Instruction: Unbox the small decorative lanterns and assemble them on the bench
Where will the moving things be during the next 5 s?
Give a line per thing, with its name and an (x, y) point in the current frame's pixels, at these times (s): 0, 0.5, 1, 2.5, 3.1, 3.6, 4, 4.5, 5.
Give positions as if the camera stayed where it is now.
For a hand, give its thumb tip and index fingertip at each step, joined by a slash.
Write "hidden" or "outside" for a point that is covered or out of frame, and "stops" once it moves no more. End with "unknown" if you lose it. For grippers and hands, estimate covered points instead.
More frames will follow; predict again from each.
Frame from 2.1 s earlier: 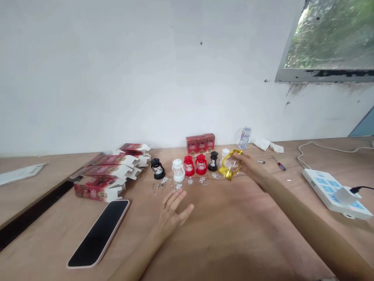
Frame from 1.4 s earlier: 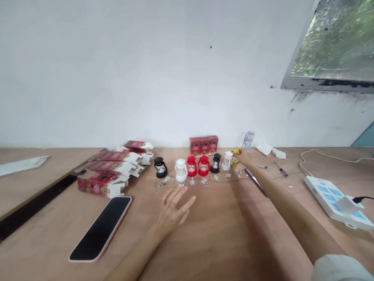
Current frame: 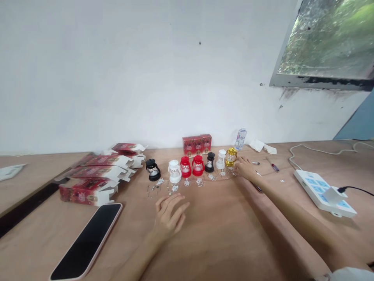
red lantern carton: (188, 145) (188, 145) (188, 148) (188, 192) (193, 194) (190, 189) (186, 187) (180, 183) (184, 157)
gold mini lantern: hidden hidden hidden hidden hidden (216, 174) (225, 177) (227, 189) (231, 183)
left hand: (181, 209)/(189, 206) (180, 211)/(187, 207) (179, 208)/(185, 204) (174, 193)/(175, 189) (186, 206)/(182, 187) (183, 207)/(169, 184) unknown
right hand: (237, 168)/(236, 170) (196, 146)/(192, 139) (189, 150)/(188, 142) (213, 188)/(207, 190) (207, 189)/(204, 193) (223, 171)/(221, 173) (235, 164)/(233, 164) (230, 181)/(231, 177) (189, 166)/(195, 155)

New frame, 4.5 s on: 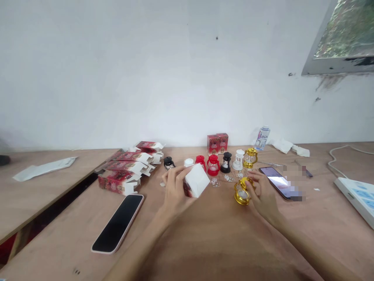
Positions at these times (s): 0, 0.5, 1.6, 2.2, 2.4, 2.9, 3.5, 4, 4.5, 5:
red lantern carton: (193, 181) (198, 155) (190, 158) (196, 165) (201, 171) (135, 140) (145, 148) stops
gold mini lantern: (244, 191) (248, 187) (248, 187) (248, 187) (248, 187) (248, 187) (238, 182) (212, 194) (201, 189) (209, 199)
left hand: (196, 187)/(191, 169) (206, 166)/(202, 146) (193, 162)/(200, 151) (195, 167)/(202, 161) (194, 172)/(205, 165) (134, 144)/(140, 137) (135, 146)/(139, 137) (211, 206)/(204, 197) (201, 200)/(194, 192) (204, 205)/(200, 199)
right hand: (248, 183)/(248, 179) (203, 165)/(209, 154) (206, 167)/(214, 166) (213, 166)/(205, 157) (224, 164)/(215, 169) (239, 184)/(235, 172) (240, 184)/(236, 174) (219, 195)/(221, 180) (227, 185)/(227, 188) (221, 190)/(222, 192)

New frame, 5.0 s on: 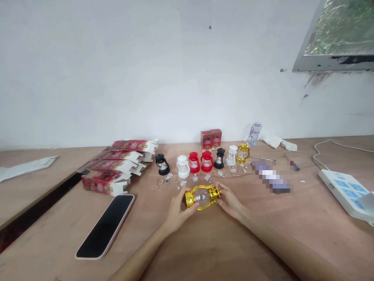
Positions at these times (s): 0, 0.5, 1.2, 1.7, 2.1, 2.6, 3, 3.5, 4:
gold mini lantern: (202, 197) (202, 195) (171, 185) (173, 188) (174, 191) (157, 181) (163, 187) (164, 193) (164, 193)
thin wire lantern handle: hidden hidden (205, 189) (175, 211) stops
left hand: (198, 202)/(193, 196) (196, 204)/(192, 194) (175, 185)/(163, 177) (178, 189)/(178, 179) (180, 193)/(188, 185) (159, 186)/(169, 174) (170, 189)/(173, 178) (172, 198)/(173, 181) (173, 198)/(174, 182)
right hand: (215, 185)/(216, 187) (213, 194)/(215, 188) (213, 190)/(212, 194) (191, 205)/(183, 205) (190, 190)/(187, 194) (179, 206)/(176, 210) (175, 190)/(172, 188) (175, 191)/(172, 193) (177, 195)/(172, 196)

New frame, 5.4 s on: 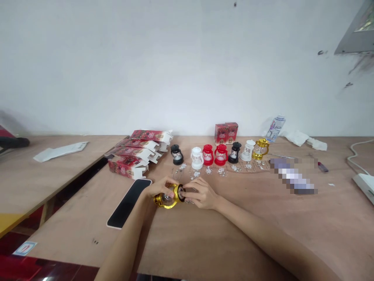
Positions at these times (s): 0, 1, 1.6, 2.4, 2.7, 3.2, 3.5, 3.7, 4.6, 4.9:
gold mini lantern: (169, 196) (169, 196) (170, 189) (172, 182) (173, 180) (172, 174) stops
red lantern carton: (221, 133) (221, 133) (221, 133) (221, 133) (221, 133) (221, 133) (221, 133) (224, 134) (220, 183) (217, 179)
thin wire lantern handle: (191, 197) (191, 197) (191, 197) (191, 197) (187, 193) (185, 189) stops
left hand: (174, 199)/(180, 193) (175, 200)/(180, 196) (178, 189)/(179, 189) unknown
right hand: (186, 198)/(181, 195) (186, 191)/(186, 194) (190, 181)/(186, 182) (190, 203)/(190, 182) (183, 197)/(182, 183) (223, 130)/(218, 121) (225, 135)/(220, 122) (220, 136)/(223, 125) (246, 182)/(237, 175) (246, 184)/(237, 181)

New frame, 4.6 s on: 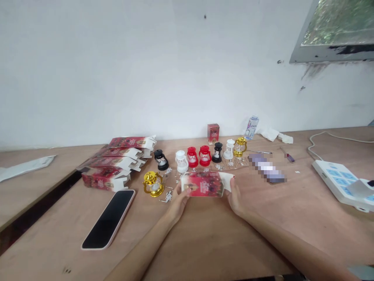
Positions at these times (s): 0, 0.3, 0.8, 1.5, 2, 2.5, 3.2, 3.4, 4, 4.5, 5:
red lantern carton: (203, 185) (201, 182) (204, 184) (147, 143) (181, 147) (185, 149) (189, 150) (190, 151) (184, 166) (61, 201) (66, 215)
left hand: (191, 189)/(189, 181) (187, 184)/(186, 181) (194, 192)/(187, 181) (165, 152)/(125, 130) (189, 154)/(184, 139) (196, 158)/(190, 140) (201, 164)/(203, 149) (199, 164)/(205, 150) (188, 162)/(192, 165) (66, 206)/(77, 190) (48, 221)/(57, 207)
right hand: (227, 180)/(219, 174) (227, 183)/(219, 180) (220, 184)/(217, 187) (215, 169)/(215, 171) (206, 154)/(205, 149) (200, 160)/(209, 152) (210, 158)/(199, 148) (215, 158)/(200, 148) (201, 183)/(190, 169) (208, 180)/(200, 168) (214, 191)/(205, 178)

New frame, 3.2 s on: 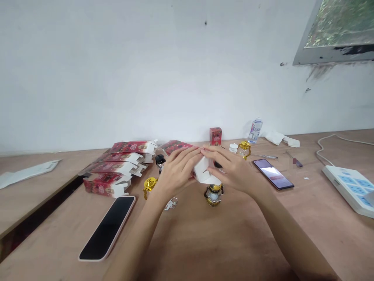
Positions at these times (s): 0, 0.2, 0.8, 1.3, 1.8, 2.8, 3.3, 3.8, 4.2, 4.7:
red lantern carton: (190, 158) (191, 159) (184, 175) (60, 210) (65, 224) (60, 224) stops
bronze mini lantern: (214, 193) (214, 193) (214, 193) (214, 193) (214, 196) (196, 191) (201, 202) (176, 185) (172, 196) (190, 209)
thin wire lantern handle: hidden hidden hidden hidden hidden hidden hidden (206, 188) (193, 199) (194, 198)
left hand: (203, 172)/(205, 156) (201, 171)/(206, 157) (188, 170)/(194, 173) (65, 215)/(77, 198) (47, 230)/(56, 215) (194, 204)/(188, 196) (191, 204)/(190, 205) (174, 195)/(169, 192) (181, 199)/(169, 189) (196, 212)/(195, 200)
right hand: (212, 165)/(200, 155) (218, 166)/(202, 155) (203, 193)/(191, 178) (210, 188)/(202, 175) (217, 199)/(208, 185) (214, 191)/(214, 193) (213, 186)/(214, 190) (213, 187)/(213, 190) (202, 204)/(198, 204) (203, 206)/(200, 206)

